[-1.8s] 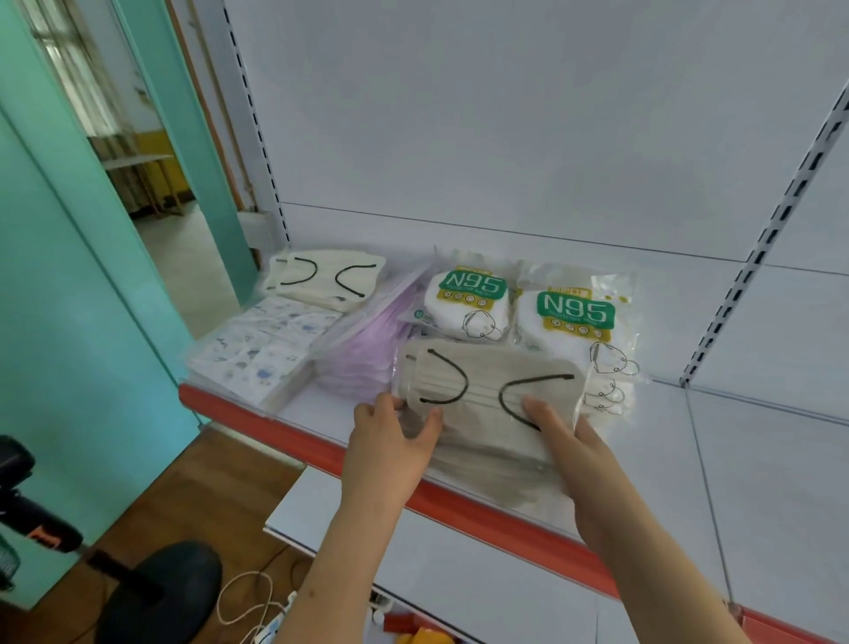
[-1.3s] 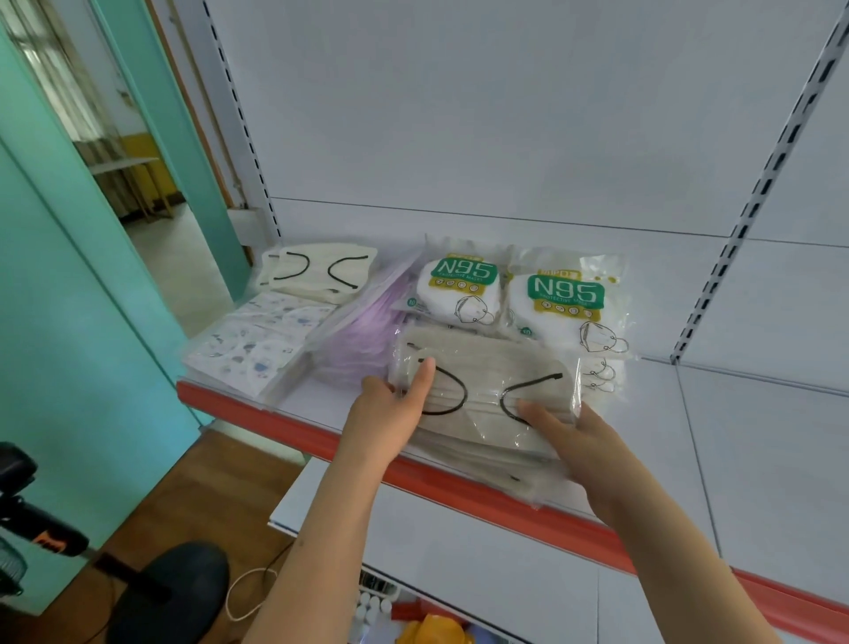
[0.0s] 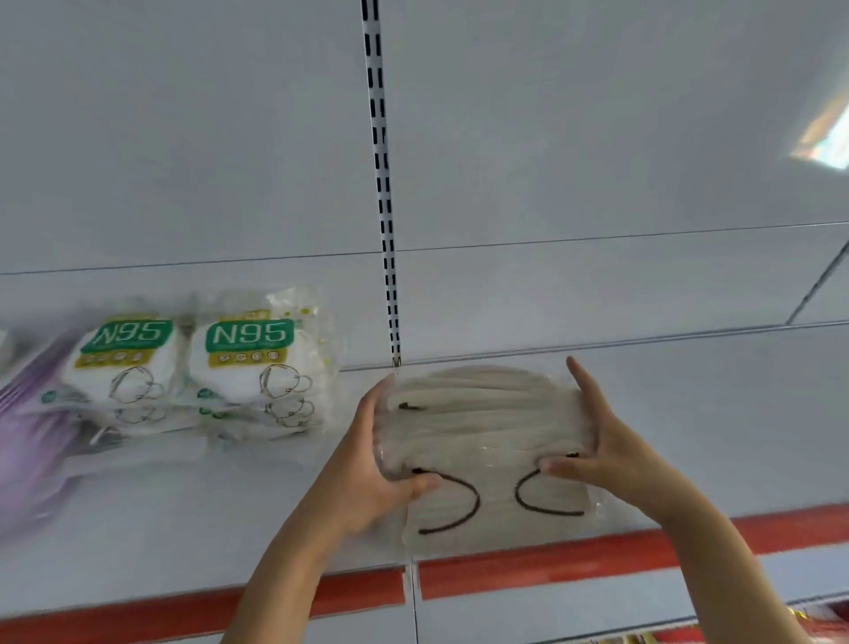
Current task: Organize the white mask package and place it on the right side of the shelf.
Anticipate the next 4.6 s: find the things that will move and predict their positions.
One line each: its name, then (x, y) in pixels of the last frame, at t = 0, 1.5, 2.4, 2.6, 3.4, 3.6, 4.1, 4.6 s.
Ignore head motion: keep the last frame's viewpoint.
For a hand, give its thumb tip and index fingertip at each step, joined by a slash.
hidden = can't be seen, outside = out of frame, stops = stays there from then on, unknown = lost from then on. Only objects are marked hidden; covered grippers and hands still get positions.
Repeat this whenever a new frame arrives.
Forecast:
stack of white mask packs with black ear loops: (486, 458) (500, 448) (527, 411) (598, 372) outside outside outside outside
left hand: (443, 482)/(402, 374) (454, 491)/(427, 395) (496, 452)/(455, 375) (562, 391)/(530, 351) outside outside outside outside
right hand: (532, 472)/(557, 359) (564, 475)/(555, 371) (580, 419)/(572, 363) (665, 365)/(640, 333) outside outside outside outside

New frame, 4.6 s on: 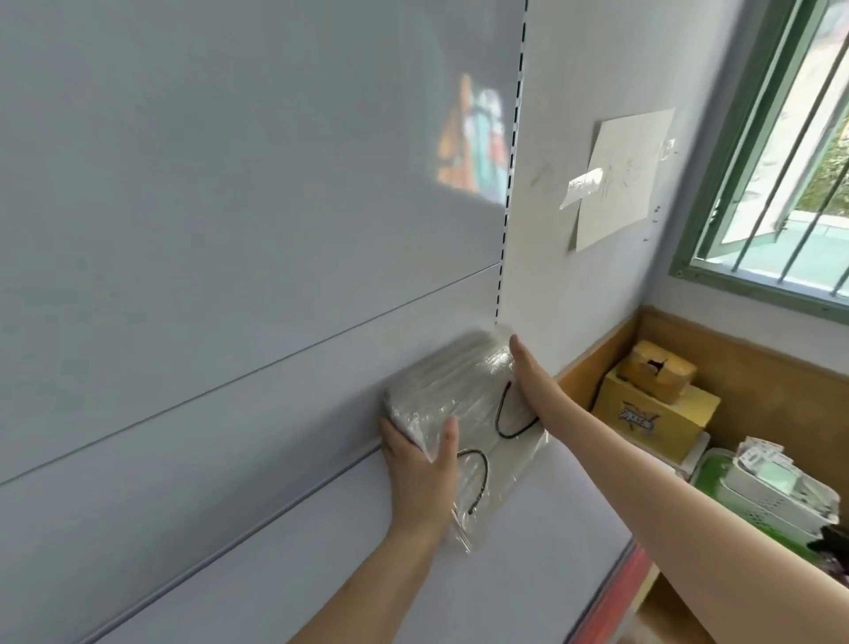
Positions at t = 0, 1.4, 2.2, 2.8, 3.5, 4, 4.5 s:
stack of white mask packs with black ear loops: (464, 422) (486, 407) (484, 419) (493, 417) (495, 412) (482, 399) (477, 403)
left hand: (459, 412)/(390, 406) (505, 421)/(442, 360) (474, 425)/(386, 426) (493, 468)/(410, 412) (505, 478)/(391, 428) (480, 463)/(439, 382) (489, 449)/(428, 380)
right hand: (511, 330)/(509, 336) (492, 385)/(480, 327) (503, 375)/(511, 343) (511, 373)/(508, 347) (545, 450)/(539, 349) (517, 412)/(504, 331) (512, 405)/(497, 325)

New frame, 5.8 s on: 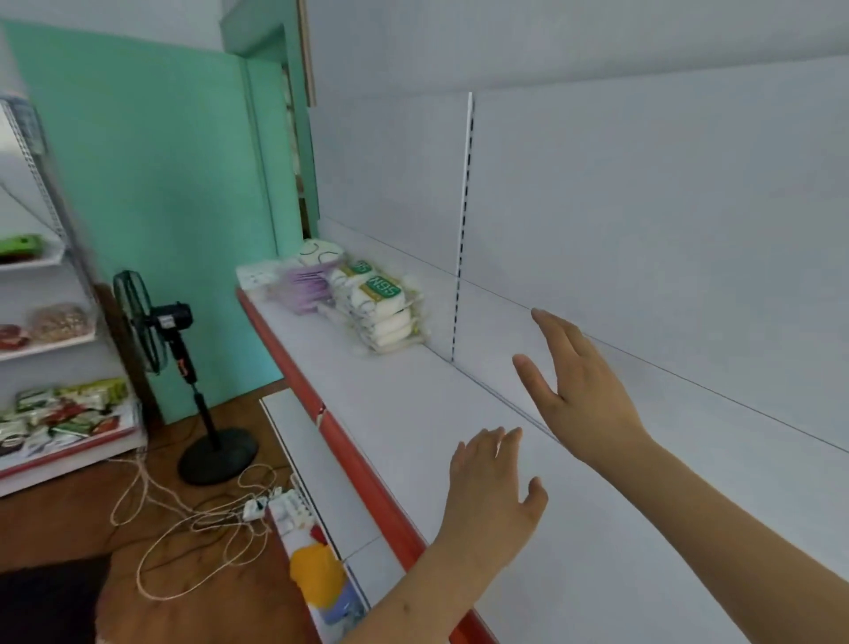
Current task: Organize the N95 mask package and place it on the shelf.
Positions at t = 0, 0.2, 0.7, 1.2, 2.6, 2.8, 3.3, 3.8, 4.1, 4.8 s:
bunch of N95 mask packs: (383, 311) (383, 311) (383, 311) (382, 307) (408, 309) (410, 321) (444, 365) (444, 364) (451, 391) outside
left hand: (535, 472)/(515, 424) (466, 434)/(451, 396) (329, 317)/(326, 323) (347, 287)/(344, 299) (377, 304)/(373, 305) (374, 294)/(376, 290) (406, 346)/(411, 337) (429, 339)/(432, 328) (431, 395)/(446, 372) outside
right hand: (520, 353)/(535, 308) (454, 309)/(474, 285) (384, 290)/(404, 317) (399, 289)/(405, 315) (411, 302)/(422, 324) (426, 307)/(422, 333) (474, 341)/(485, 361) (441, 342)/(454, 355) (436, 390)/(460, 378) unknown

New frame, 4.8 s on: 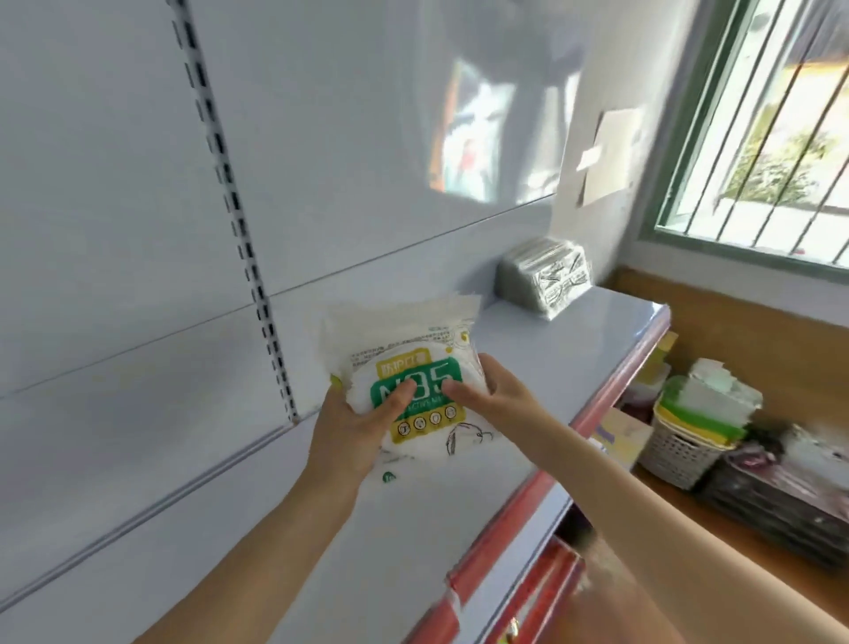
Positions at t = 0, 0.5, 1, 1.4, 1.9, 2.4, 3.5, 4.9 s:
bunch of N95 mask packs: (411, 388) (486, 300) (490, 302) (488, 304) (503, 305) (496, 306) hidden (485, 292)
left hand: (418, 389)/(396, 370) (497, 297)/(470, 299) (496, 310)/(472, 304) (495, 310)/(476, 305) (513, 315)/(492, 311) (506, 330)/(490, 320) unknown
right hand: (434, 388)/(448, 369) (504, 304)/(513, 285) (507, 305)/(518, 286) (503, 303)/(509, 303) (530, 304)/(543, 282) (525, 315)/(532, 295) unknown

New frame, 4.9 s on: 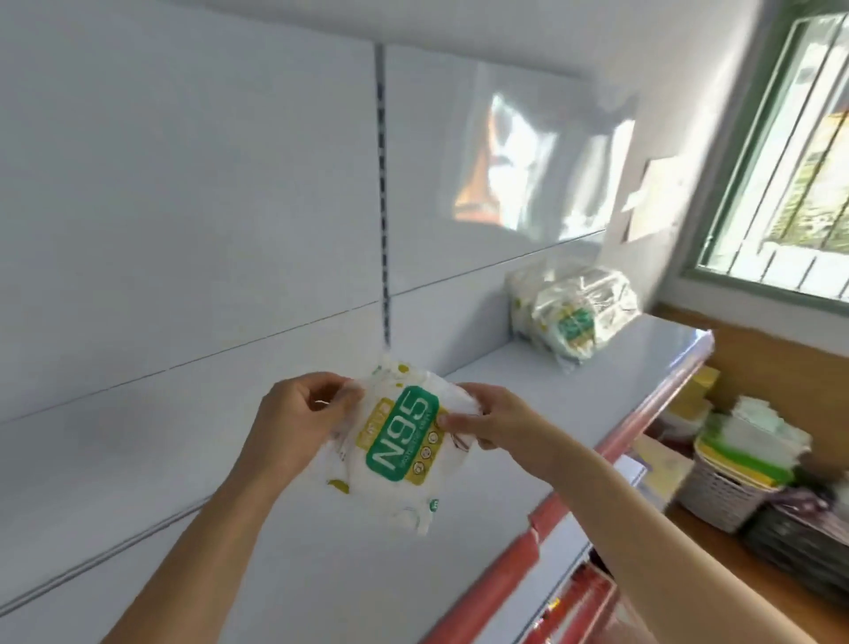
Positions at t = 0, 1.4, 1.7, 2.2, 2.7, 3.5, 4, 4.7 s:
single N95 mask pack: (402, 441) (601, 332) hidden hidden hidden hidden hidden (598, 335)
bunch of N95 mask packs: hidden hidden hidden hidden hidden hidden outside (506, 356)
left hand: (360, 385)/(363, 392) (573, 355)/(563, 350) (444, 376)/(425, 358) outside unknown
right hand: (436, 424)/(434, 409) (613, 315)/(626, 296) (393, 288)/(390, 261) outside unknown

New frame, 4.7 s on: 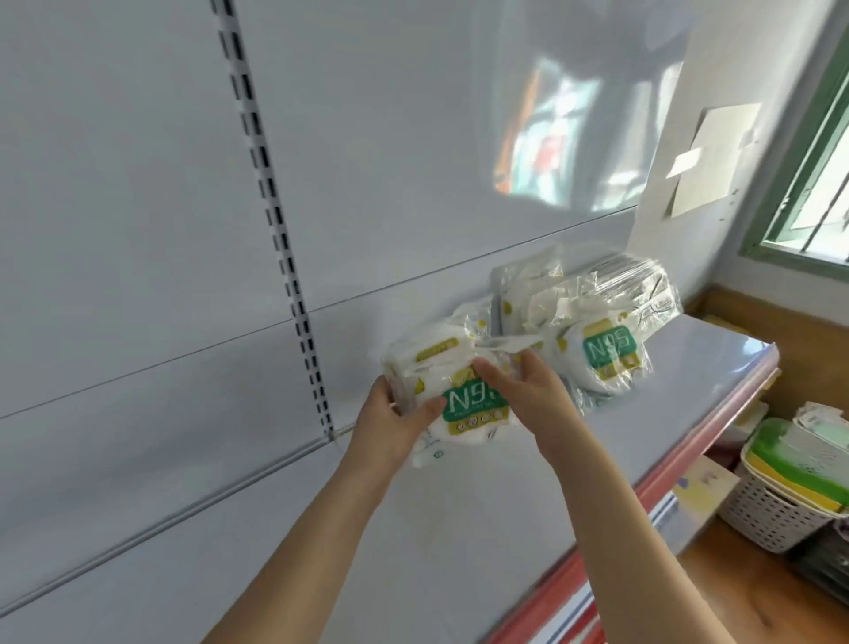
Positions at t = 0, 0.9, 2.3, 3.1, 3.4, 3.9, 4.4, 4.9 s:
bunch of N95 mask packs: (462, 394) (496, 348) hidden hidden hidden (485, 316) stops
single N95 mask pack: hidden hidden hidden hidden hidden (428, 507) (529, 386) (517, 362)
left hand: (443, 399)/(418, 377) (491, 378)/(467, 370) unknown
right hand: (472, 362)/(485, 357) (513, 369)/(535, 336) unknown

